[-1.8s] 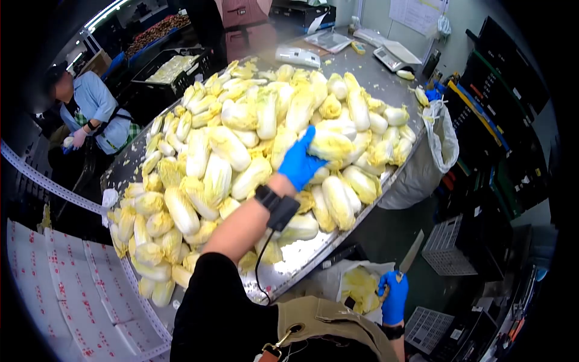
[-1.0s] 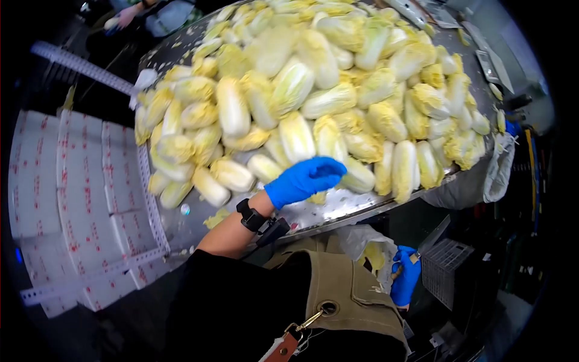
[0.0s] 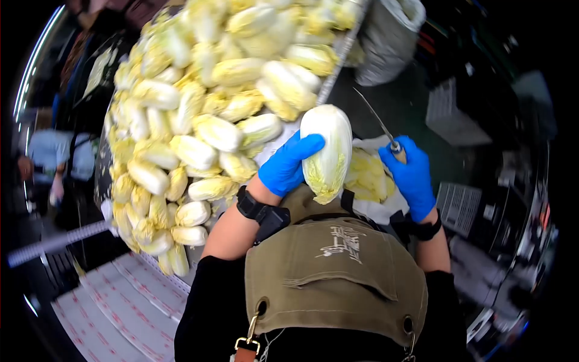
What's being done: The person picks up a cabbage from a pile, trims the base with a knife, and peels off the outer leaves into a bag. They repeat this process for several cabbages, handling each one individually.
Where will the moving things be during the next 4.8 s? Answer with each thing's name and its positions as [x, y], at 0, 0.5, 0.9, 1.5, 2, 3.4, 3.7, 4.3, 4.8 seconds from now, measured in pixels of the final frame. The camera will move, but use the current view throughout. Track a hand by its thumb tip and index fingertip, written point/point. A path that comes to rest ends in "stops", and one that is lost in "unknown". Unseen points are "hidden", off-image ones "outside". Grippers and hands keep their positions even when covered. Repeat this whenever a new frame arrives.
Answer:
knife with wooden handle: [385, 131] [439, 196] [407, 207] [394, 217] [393, 216] [427, 175] [423, 165] [438, 172] [411, 174]
pale green-white napa cabbage: [327, 152] [399, 175] [392, 205] [382, 215] [383, 218] [385, 189] [398, 191] [390, 180] [389, 186]
left hand: [318, 139]/[336, 119] [410, 186]/[406, 151] [401, 215]/[401, 186] [390, 225]/[392, 198] [388, 232]/[393, 203] [381, 169]/[395, 174] [400, 190]/[401, 169] [395, 180]/[395, 160] [388, 181]/[392, 163]
right hand: [383, 152]/[391, 146] [431, 197]/[437, 194] [418, 218]/[424, 214] [408, 225]/[414, 226] [409, 222]/[412, 222] [410, 199]/[416, 182] [401, 195]/[411, 174] [418, 193]/[422, 185] [403, 191]/[407, 184]

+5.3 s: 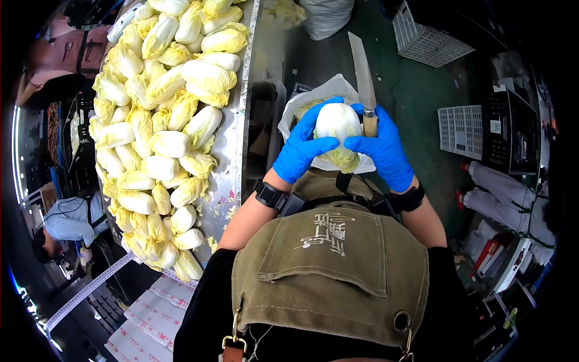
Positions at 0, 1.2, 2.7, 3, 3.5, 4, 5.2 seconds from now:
knife with wooden handle: [365, 89] [389, 94] [347, 92] [345, 93] [358, 94] [346, 91] [344, 98]
pale green-white napa cabbage: [338, 134] [309, 126] [332, 125] [330, 131] [311, 146] [333, 128] [319, 148]
right hand: [345, 140]/[353, 108] [369, 120]/[372, 106] [335, 132]/[345, 107] [336, 137]/[343, 114] [353, 134]/[353, 120] [336, 131]/[347, 109] [343, 138]/[348, 116]

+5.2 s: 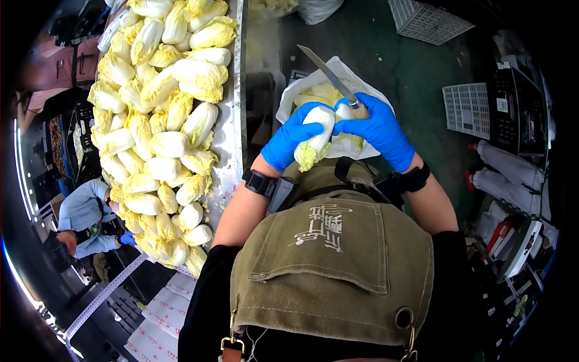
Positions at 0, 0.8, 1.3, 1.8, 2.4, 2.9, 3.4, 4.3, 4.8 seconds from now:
knife with wooden handle: [337, 83] [344, 80] [348, 80] [344, 77] [340, 80] [329, 91] [337, 87] [357, 79] [344, 80]
pale green-white napa cabbage: [314, 138] [325, 121] [330, 124] [329, 125] [327, 122] [323, 126] [328, 131] [314, 121] [327, 119]
left hand: [316, 124]/[330, 113] [341, 140]/[332, 87] [340, 144]/[331, 96] [331, 131]/[334, 94] [335, 132]/[329, 98] [325, 141]/[334, 96] [332, 136]/[340, 99] [300, 98]/[321, 93] [341, 125]/[333, 92]
right hand: [338, 126]/[343, 102] [337, 135]/[344, 102] [340, 144]/[348, 103] [336, 139]/[342, 102] [333, 136]/[340, 104] [331, 147]/[341, 106] [340, 135]/[343, 101] [350, 118]/[357, 98] [338, 127]/[343, 104]

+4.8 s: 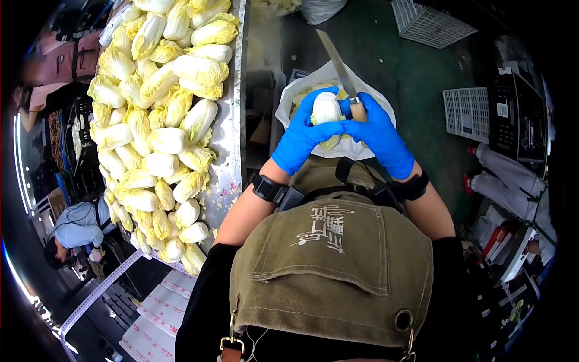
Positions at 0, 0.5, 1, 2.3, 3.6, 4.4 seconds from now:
knife with wooden handle: [345, 80] [346, 83] [354, 82] [355, 77] [362, 96] [378, 99]
pale green-white napa cabbage: [327, 118] [334, 127] [299, 123] [322, 111] [324, 123] [336, 123]
left hand: [341, 124]/[334, 91] [341, 128]/[338, 102] [292, 102]/[307, 95] [313, 92]/[330, 89] [317, 105]/[330, 103] [329, 104]/[343, 102]
right hand: [338, 126]/[344, 104] [339, 137]/[342, 109] [352, 116]/[355, 100] [354, 107]/[352, 104] [360, 121]/[359, 114] [373, 124]/[372, 117]

